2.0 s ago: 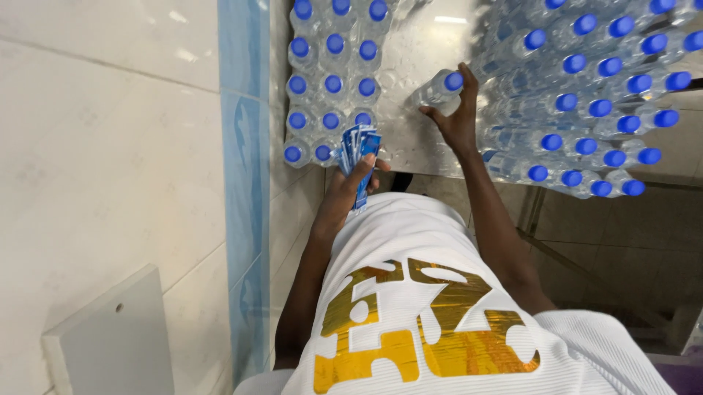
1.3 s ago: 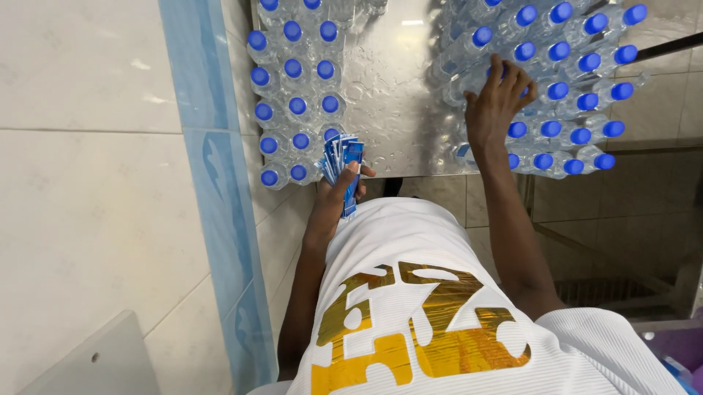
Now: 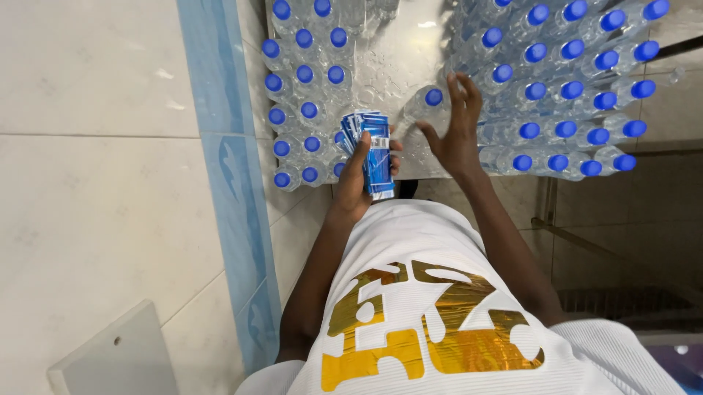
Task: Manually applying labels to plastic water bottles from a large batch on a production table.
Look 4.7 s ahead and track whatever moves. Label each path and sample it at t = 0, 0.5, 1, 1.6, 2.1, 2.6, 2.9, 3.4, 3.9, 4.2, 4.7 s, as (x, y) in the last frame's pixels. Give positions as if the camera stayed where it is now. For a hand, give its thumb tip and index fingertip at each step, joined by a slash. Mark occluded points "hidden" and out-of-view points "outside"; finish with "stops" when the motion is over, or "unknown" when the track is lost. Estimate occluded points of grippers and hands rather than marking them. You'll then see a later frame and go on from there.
stack of blue and white labels: (372, 151) (368, 136) (371, 138) (351, 151) (347, 150) (347, 149) (342, 151) (340, 153) (341, 155) (339, 156) (355, 155)
clear water bottle with blue cap: (421, 108) (421, 108) (421, 108) (421, 108) (421, 108) (418, 108) (420, 108) (421, 108) (426, 107) (417, 112) (461, 123)
blue and white label sleeve: hidden (395, 151) (421, 133) (430, 104) (420, 106) (417, 107) (416, 111) (411, 114) (417, 113) (414, 116) (456, 124)
left hand: (364, 134)/(392, 130) (362, 122)/(382, 115) (362, 122)/(380, 116) (340, 135)/(360, 126) (335, 134)/(356, 125) (336, 135)/(356, 125) (329, 138)/(350, 127) (329, 141)/(349, 129) (331, 141)/(349, 131) (330, 142)/(350, 132) (345, 139)/(365, 131)
right hand: (417, 125)/(444, 81) (398, 152)/(404, 140) (431, 121)/(449, 107) (427, 82)/(438, 78) (412, 107)/(436, 66) (408, 111)/(445, 64) (408, 117)/(449, 73) (402, 122)/(428, 92) (409, 125)/(433, 97) (409, 116)/(454, 76) (463, 132)/(469, 103)

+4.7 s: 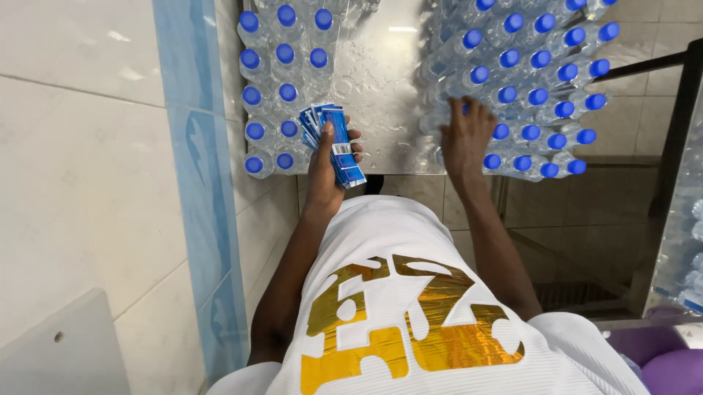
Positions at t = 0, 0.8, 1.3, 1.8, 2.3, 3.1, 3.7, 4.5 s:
stack of blue and white labels: (336, 144) (280, 169) (380, 145) (373, 123) (364, 131) (343, 144) (344, 142) (339, 146)
clear water bottle with blue cap: (442, 118) (456, 120) stops
clear water bottle with blue cap: hidden (322, 130) (392, 106) stops
blue and white label sleeve: hidden hidden hidden (381, 130) (406, 125) (399, 87) (407, 95) (393, 110)
left hand: (328, 126)/(347, 120) (261, 158)/(289, 139) (372, 117)/(406, 124) (366, 104)/(392, 100) (357, 112)/(377, 110) (331, 126)/(354, 117) (334, 125)/(357, 118) (328, 130)/(350, 120)
right hand: (438, 130)/(447, 101) (331, 144)/(314, 108) (392, 128)/(397, 84) (374, 166)/(375, 138) (426, 114)/(425, 102) (416, 89)/(424, 80) (428, 91)/(429, 83) (381, 126)/(424, 87)

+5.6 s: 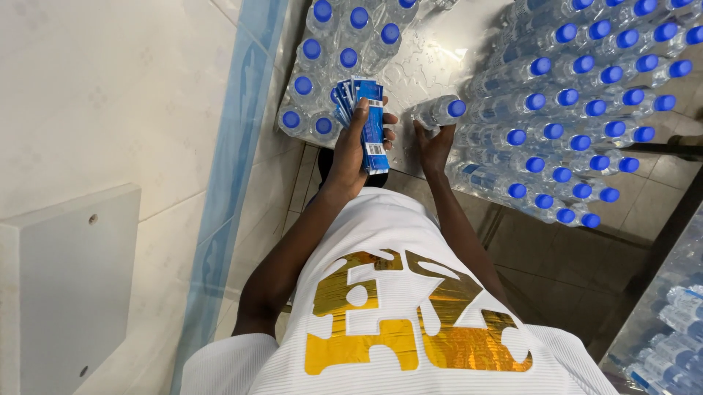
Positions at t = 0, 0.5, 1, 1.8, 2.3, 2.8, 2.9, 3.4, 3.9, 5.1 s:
stack of blue and white labels: (368, 123) (370, 122) (372, 121) (394, 126) (342, 117) (330, 148) (333, 164) (361, 163) (401, 174) (362, 150)
clear water bottle with blue cap: (437, 113) (437, 113) (438, 112) (479, 160) stops
clear water bottle with blue cap: (358, 132) (358, 132) (358, 132) (358, 132) (358, 132) (387, 133) (410, 135) (427, 137) stops
blue and white label sleeve: (429, 115) (427, 116) (428, 114) (467, 159) stops
blue and white label sleeve: hidden hidden hidden hidden hidden hidden hidden (363, 170) (410, 190) (444, 132)
left hand: (364, 103)/(386, 101) (367, 103)/(388, 100) (369, 103)/(390, 100) (394, 103)/(411, 106) (330, 98)/(361, 92) (320, 131)/(351, 135) (327, 144)/(358, 149) (357, 143)/(388, 153) (397, 157)/(417, 156) (355, 131)/(377, 125)
right hand: (414, 122)/(445, 107) (413, 124)/(440, 111) (414, 125)/(465, 103) (469, 171)/(494, 152) (394, 160)/(408, 127) (375, 145)/(400, 116) (394, 144)/(425, 121) (393, 193)/(408, 174) (413, 220)/(424, 205) (452, 126)/(463, 120)

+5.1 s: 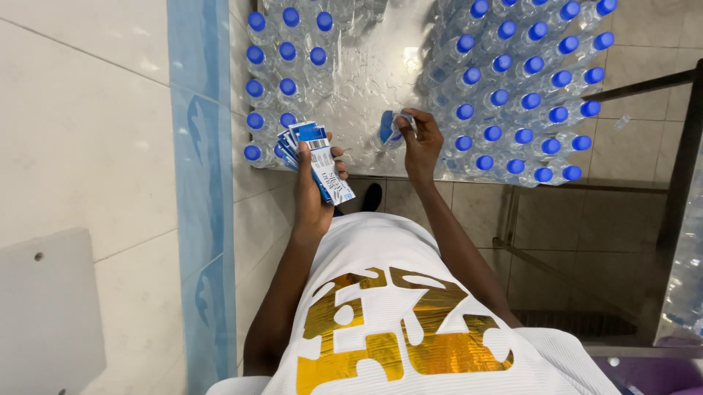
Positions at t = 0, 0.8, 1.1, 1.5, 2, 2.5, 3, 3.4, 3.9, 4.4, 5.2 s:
stack of blue and white labels: (317, 161) (302, 152) (302, 154) (295, 157) (293, 158) (291, 158) (312, 145) (336, 143) (327, 138) (327, 142) (313, 149)
clear water bottle with blue cap: (388, 136) (388, 136) (386, 136) (389, 137) (391, 137) (390, 136) (385, 155) (429, 172) (436, 167) stops
blue and white label sleeve: (394, 126) (394, 133) (392, 134) (390, 138) (383, 140) (384, 139) (378, 153) (423, 168) (428, 164) stops
blue and white label sleeve: (324, 167) (308, 158) (308, 159) (300, 161) (298, 163) (297, 163) (316, 150) (340, 149) (331, 144) (332, 148) (317, 153)
left hand: (302, 145)/(328, 136) (283, 136)/(312, 128) (280, 138)/(311, 130) (274, 142)/(304, 133) (272, 145)/(302, 135) (274, 146)/(300, 138) (300, 126)/(324, 120) (323, 121)/(349, 124) (317, 120)/(338, 120) (316, 123)/(339, 122) (301, 131)/(326, 125)
right hand: (399, 119)/(409, 110) (382, 147)/(401, 124) (377, 147)/(397, 122) (379, 151)/(405, 111) (375, 152)/(390, 129) (370, 157)/(398, 122) (389, 170)/(410, 145) (420, 177)/(455, 164) (431, 173)/(464, 163) (425, 178)/(464, 171) (410, 120)/(438, 106)

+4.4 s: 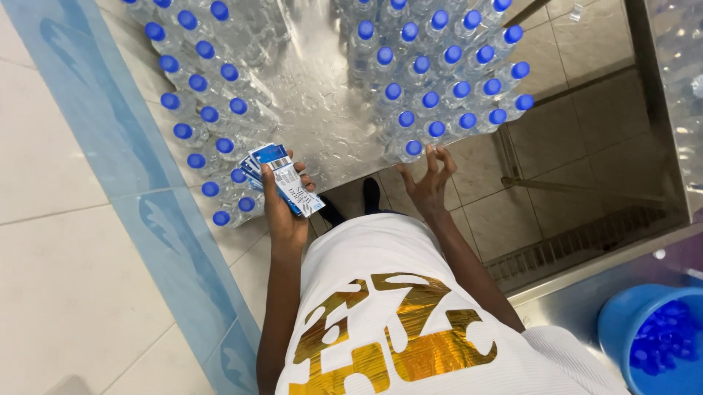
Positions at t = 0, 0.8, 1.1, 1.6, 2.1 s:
stack of blue and white labels: (282, 180) (271, 193) (272, 188) (269, 189) (256, 194)
blue and white label sleeve: (290, 183) (276, 195) (278, 190) (274, 192) (262, 196)
left hand: (262, 169)/(288, 156) (250, 183)/(274, 165) (250, 180)/(275, 162) (245, 181)/(271, 165) (232, 189)/(258, 171)
right hand: (396, 167)/(427, 146) (359, 119)/(379, 95) (357, 123)/(372, 98) (361, 125)/(366, 104) (356, 93)/(365, 71)

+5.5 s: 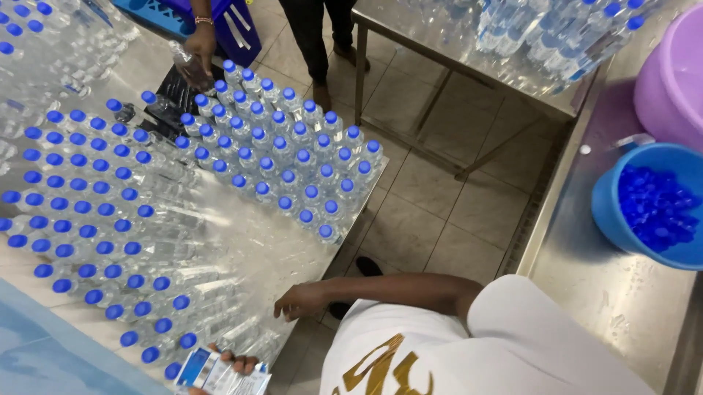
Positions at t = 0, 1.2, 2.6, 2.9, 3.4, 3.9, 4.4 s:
stack of blue and white labels: (222, 373) outside (267, 313) (269, 317) (261, 320) (239, 353) (232, 365)
clear water bottle with blue cap: (199, 297) (210, 286) (245, 275) stops
blue and white label sleeve: (227, 375) outside (273, 317) (273, 319) (266, 321) (228, 308) (216, 313)
left hand: outside/(215, 362) outside/(215, 364) (249, 307)/(273, 291) (252, 306)/(271, 292) (242, 316)/(265, 295) (225, 349)/(239, 326) (219, 364)/(232, 338)
right hand: (288, 317)/(276, 313) (216, 298)/(206, 270) (270, 317)/(258, 309) (276, 318)/(263, 314) (266, 311)/(247, 316) (244, 290)/(231, 280) (229, 294)/(210, 284)

